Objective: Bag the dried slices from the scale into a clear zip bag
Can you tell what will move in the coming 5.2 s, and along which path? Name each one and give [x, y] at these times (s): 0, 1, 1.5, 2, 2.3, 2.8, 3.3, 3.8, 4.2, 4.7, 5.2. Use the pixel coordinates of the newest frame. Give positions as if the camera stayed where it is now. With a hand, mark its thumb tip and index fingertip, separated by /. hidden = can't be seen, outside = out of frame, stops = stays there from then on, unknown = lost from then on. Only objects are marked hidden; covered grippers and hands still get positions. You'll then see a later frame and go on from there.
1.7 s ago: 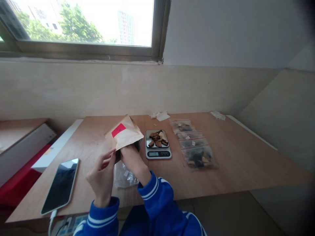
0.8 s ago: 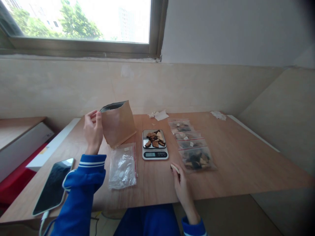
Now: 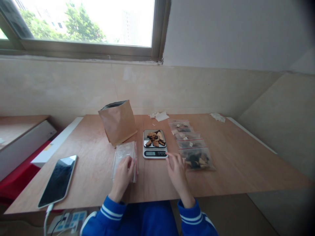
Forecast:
clear zip bag: [125, 161] [133, 153] [131, 151] [131, 150] [130, 152] [132, 151] [131, 151] [132, 151] [131, 151] [129, 154] [130, 150]
pile of dried slices: [155, 139] [153, 138] [152, 138] [150, 138] [153, 137] [152, 137] [154, 136] [156, 133] [145, 136] [134, 141] [136, 145]
left hand: [134, 160]/[133, 167] [124, 143]/[126, 150] [124, 144]/[126, 152] stops
right hand: [167, 158]/[165, 154] [154, 141]/[156, 135] [159, 140]/[155, 137] [155, 132]/[151, 130] [134, 138]/[132, 133] [148, 140]/[154, 133] [156, 140]/[155, 137] [159, 135]/[159, 132] [141, 134]/[140, 135] [132, 136]/[132, 133] [147, 132]/[149, 126]

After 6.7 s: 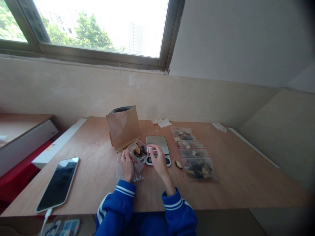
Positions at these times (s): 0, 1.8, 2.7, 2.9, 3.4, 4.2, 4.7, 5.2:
clear zip bag: [137, 156] [140, 165] [153, 172] stops
pile of dried slices: [139, 151] [132, 165] [152, 175] [151, 179] [151, 176] [152, 175] stops
left hand: [127, 150]/[130, 157] [132, 159]/[129, 151] [145, 165]/[147, 163] [140, 157]/[142, 159] [138, 155]/[141, 160] [139, 157]/[140, 158] stops
right hand: [151, 149]/[148, 147] [161, 168]/[157, 167] [171, 157]/[161, 156] [170, 160]/[164, 168] [162, 163]/[161, 163] [171, 161]/[167, 158] stops

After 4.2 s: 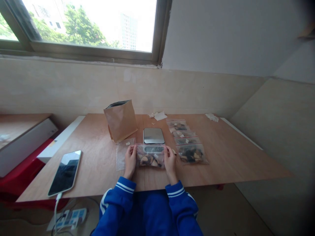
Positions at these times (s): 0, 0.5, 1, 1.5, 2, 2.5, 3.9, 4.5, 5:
left hand: [137, 146]/[138, 147] [138, 147]/[139, 148] [139, 147]/[139, 149] [140, 148]/[140, 149] [142, 149]/[142, 149] [143, 150]/[143, 149] [146, 151]/[145, 151] [147, 152]/[147, 153] [149, 154]/[149, 154]
right hand: [166, 148]/[163, 146] [166, 148]/[164, 148] [166, 148]/[164, 148] [164, 149]/[163, 148] [165, 148]/[164, 148] [162, 149]/[161, 148] [160, 150]/[159, 150] [157, 152]/[156, 153] [154, 154]/[153, 155]

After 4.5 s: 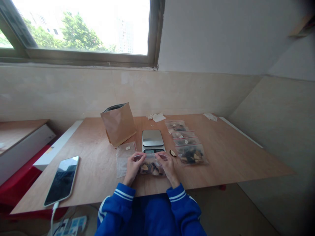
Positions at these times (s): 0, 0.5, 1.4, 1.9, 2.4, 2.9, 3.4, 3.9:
clear zip bag: [151, 165] [150, 166] [150, 166] [148, 167] [150, 163] [147, 163] [152, 162] [190, 154]
pile of dried slices: [150, 168] [150, 169] [150, 170] [149, 170] [149, 168] [147, 166] [153, 167] [189, 157]
left hand: [146, 155]/[146, 156] [148, 157]/[148, 157] [149, 157]/[149, 157] [149, 157]/[149, 158] [142, 152]/[147, 157] [130, 150]/[144, 155] [130, 150]/[145, 156] [133, 150]/[145, 158]
right hand: [156, 155]/[155, 156] [153, 157]/[152, 158] [153, 156]/[152, 157] [150, 157]/[150, 157] [157, 153]/[154, 155] [166, 152]/[160, 155] [168, 150]/[166, 155] [202, 147]/[208, 142]

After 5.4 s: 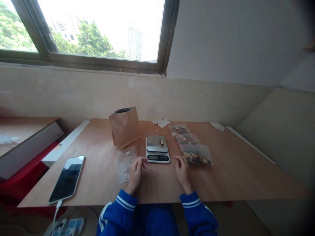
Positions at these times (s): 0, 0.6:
left hand: [141, 159]/[147, 162] [120, 113]/[122, 114]

